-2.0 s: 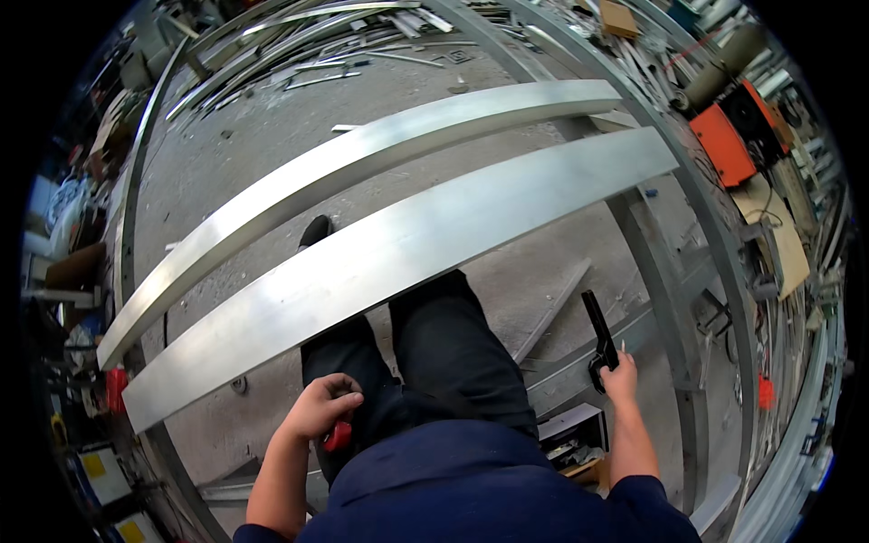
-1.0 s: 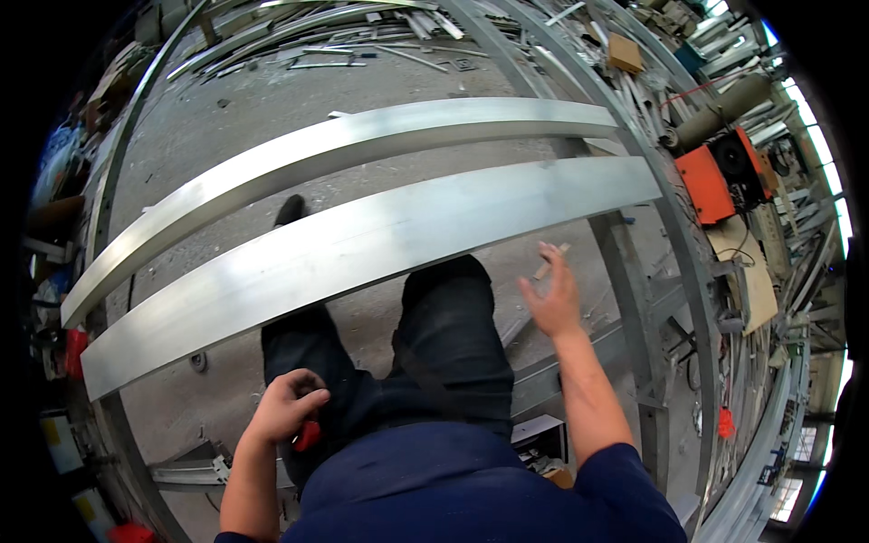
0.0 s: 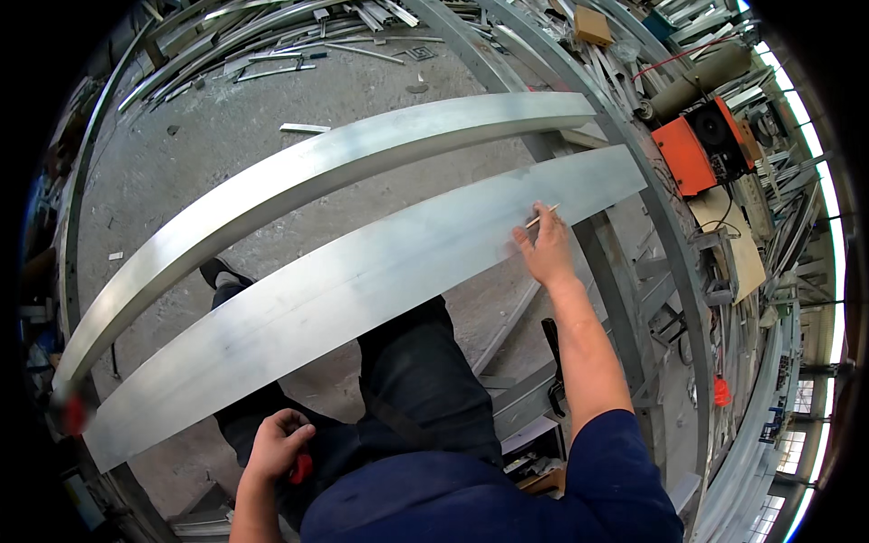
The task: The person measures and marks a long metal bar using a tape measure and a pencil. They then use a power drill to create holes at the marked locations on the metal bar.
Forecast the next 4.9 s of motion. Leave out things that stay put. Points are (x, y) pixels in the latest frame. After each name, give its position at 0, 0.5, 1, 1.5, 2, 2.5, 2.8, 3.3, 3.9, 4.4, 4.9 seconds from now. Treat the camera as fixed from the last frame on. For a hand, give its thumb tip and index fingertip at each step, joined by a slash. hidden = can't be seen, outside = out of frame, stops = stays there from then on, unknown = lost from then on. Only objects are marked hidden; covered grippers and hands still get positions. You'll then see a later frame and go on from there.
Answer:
wide aluminium bar: (380, 271) (392, 268) (384, 269) (363, 279) (359, 281) (341, 291) (325, 299) (297, 313) (392, 269) (392, 263) (259, 341)
red tape measure: (300, 468) (304, 459) (317, 463) (317, 458) (257, 437) (183, 402) (183, 399) (184, 397) (181, 405) stops
wooden pencil: (540, 217) (550, 202) (547, 194) (547, 198) (544, 190) (554, 185) (558, 186) (561, 187) (553, 187) (551, 185) (563, 192)
left hand: (312, 429)/(307, 429) (317, 422)/(312, 423) (332, 421)/(330, 422) (330, 418)/(329, 421) (254, 393)/(251, 392) (162, 365)/(162, 370) (159, 363)/(157, 366) (161, 365)/(161, 366) (155, 368)/(158, 372) (156, 370)/(158, 373) (164, 366)/(162, 369)
right hand: (514, 230)/(539, 203) (525, 207)/(545, 191) (524, 204)/(543, 193) (525, 206)/(543, 194) (525, 204)/(542, 183) (528, 194)/(547, 178) (533, 194)/(550, 177) (539, 192)/(554, 174) (531, 199)/(545, 180) (529, 198)/(544, 181) (548, 196)/(558, 179)

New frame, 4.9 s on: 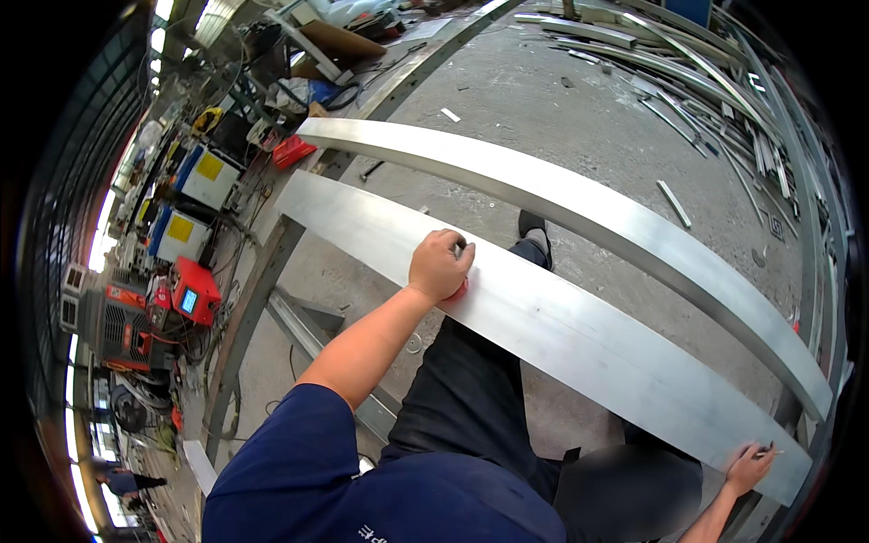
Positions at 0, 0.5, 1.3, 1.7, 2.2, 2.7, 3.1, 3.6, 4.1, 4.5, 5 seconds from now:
wide aluminium bar: (563, 330) (553, 299) (547, 308) (579, 330) (598, 348) (597, 389) (605, 354) (581, 330) (586, 323) (545, 308) (545, 308)
red tape measure: (459, 289) hidden hidden (379, 414) (379, 414) (379, 414) (379, 414) (379, 414) (379, 414) (379, 414) (396, 415)
wooden pencil: (767, 453) (773, 437) (745, 420) (744, 417) (744, 422) (730, 428) (747, 410) (723, 418) (714, 410) (713, 426) hidden
left hand: (471, 247)/(464, 246) (483, 290)/(473, 261) (399, 423)/(398, 400) (445, 305)/(435, 273) (575, 305)/(549, 277) (488, 363)/(518, 321) (477, 317)/(505, 286) (499, 314)/(531, 294) (511, 324)/(534, 288) (377, 310)/(358, 282) (395, 427)/(397, 395)
right hand: (760, 446)/(774, 442) (766, 430)/(781, 428) (728, 416)/(752, 402) (730, 414)/(749, 403) (729, 413)/(745, 408) (700, 473)/(723, 429) (716, 452)/(736, 421) (695, 438)/(709, 419) (683, 437)/(705, 407) (692, 426)/(716, 406) (668, 396)/(693, 376)

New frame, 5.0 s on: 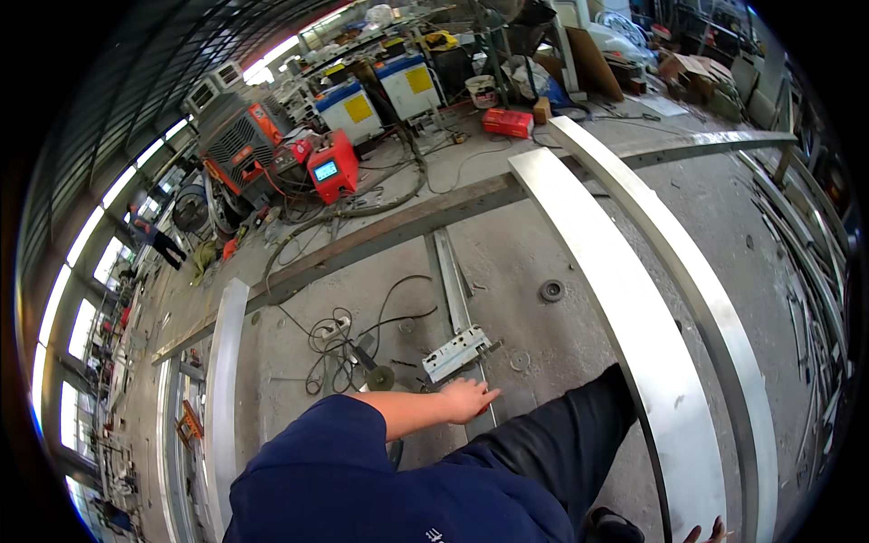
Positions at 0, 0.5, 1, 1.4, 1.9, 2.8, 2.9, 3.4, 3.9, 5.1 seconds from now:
red tape measure: (483, 406) (549, 390) (620, 444) (621, 471) (726, 424) (719, 402) stops
wooden pencil: hidden hidden hidden (644, 450) (743, 397) (732, 375) (731, 375) (733, 390) (728, 427) (696, 432)
left hand: (471, 414)/(495, 390) (551, 408)/(561, 369) (628, 453)/(632, 443) (612, 461)/(599, 451) (638, 439)/(640, 435) (645, 435)/(677, 420) stops
right hand: (701, 523)/(721, 519) (681, 499)/(701, 490) (612, 460)/(638, 430) (601, 483)/(628, 455) (719, 439)/(731, 410) (713, 414)/(723, 387) (712, 413)/(723, 385) (708, 421)/(726, 388) (735, 423)/(725, 413) (688, 425)/(690, 428)

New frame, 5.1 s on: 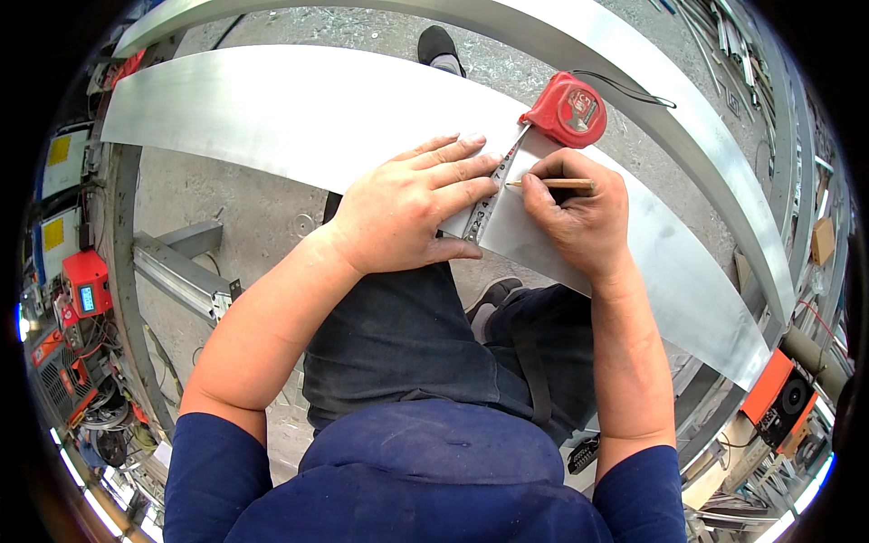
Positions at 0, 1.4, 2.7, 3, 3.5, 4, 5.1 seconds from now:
red tape measure: (568, 111) (568, 112) hidden hidden (569, 113) (568, 113) (641, 168)
wooden pencil: (554, 183) (555, 185) (555, 186) (555, 189) (554, 191) (638, 114) (669, 160)
right hand: (525, 182)/(535, 183) (526, 181)/(533, 183) (535, 186)/(534, 181) (530, 189)/(532, 183) (531, 191)/(534, 185) (587, 137)/(613, 101) (630, 194)/(657, 143)

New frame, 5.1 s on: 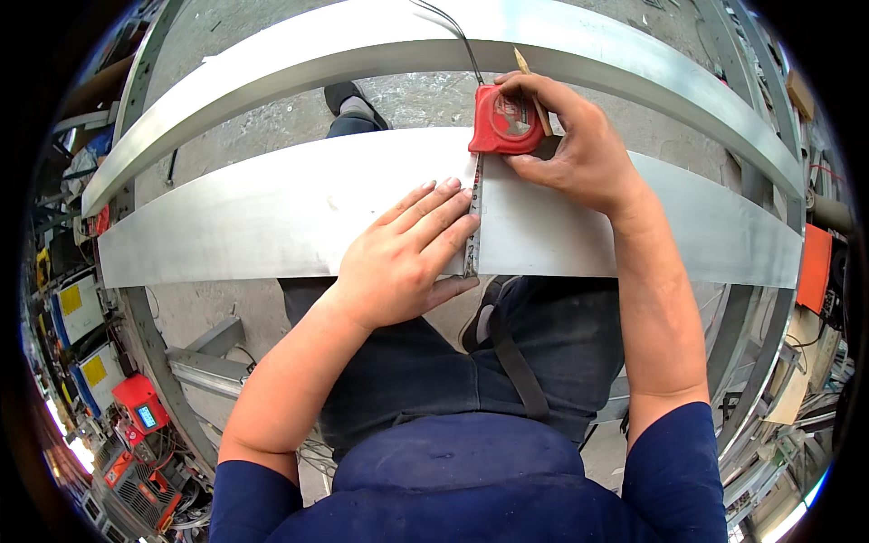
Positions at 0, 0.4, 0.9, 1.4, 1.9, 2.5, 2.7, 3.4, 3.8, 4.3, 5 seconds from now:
red tape measure: (508, 119) (514, 123) (514, 124) (514, 124) (513, 124) (512, 123) (514, 123) (534, 331) (404, 435) (325, 406) (317, 410)
wooden pencil: (534, 92) (582, 98) (540, 202) (530, 211) (528, 211) (530, 210) (563, 190) (566, 323) (444, 409) (540, 326) (572, 322)
right hand: (515, 150)/(507, 84) (533, 142)/(553, 73) (519, 204)/(512, 197) (509, 217)/(508, 206) (509, 212)/(507, 206) (511, 214)/(509, 205) (543, 189)/(533, 177) (521, 334)/(545, 285) (415, 441)/(421, 384) (517, 342)/(518, 308) (547, 332)/(551, 301)

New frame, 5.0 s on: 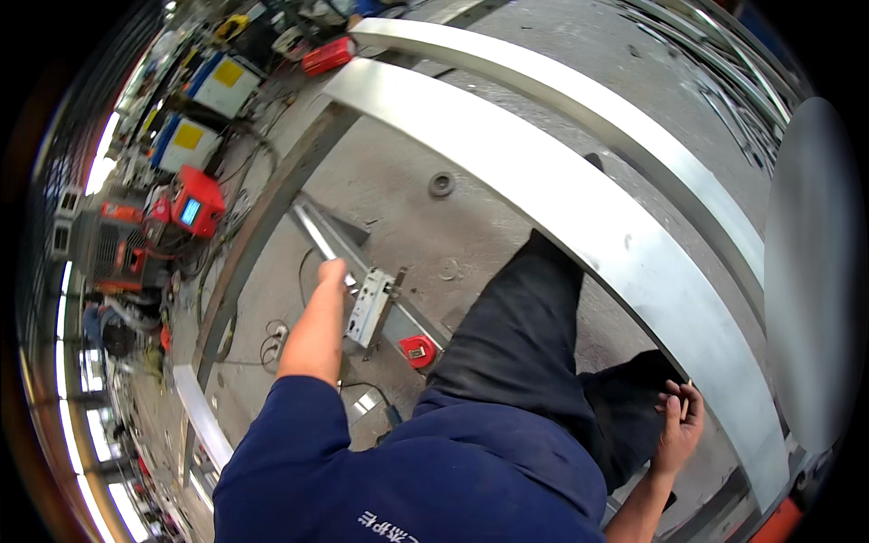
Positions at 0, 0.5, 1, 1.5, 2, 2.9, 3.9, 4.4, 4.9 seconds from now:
wooden pencil: (686, 402) (747, 396) (729, 348) (730, 353) (729, 351) (729, 353) (729, 353) (728, 353) hidden
short narrow metal strip: (323, 246) (584, 211) (683, 280) (681, 283) (683, 285) (684, 287) (683, 285) (684, 287) hidden
left hand: (339, 261)/(341, 261) (504, 226)/(499, 212) (627, 235)/(634, 224) (621, 237)/(622, 222) stops
right hand: (672, 398)/(681, 384) (726, 385)/(748, 375) (715, 349)/(724, 340) stops

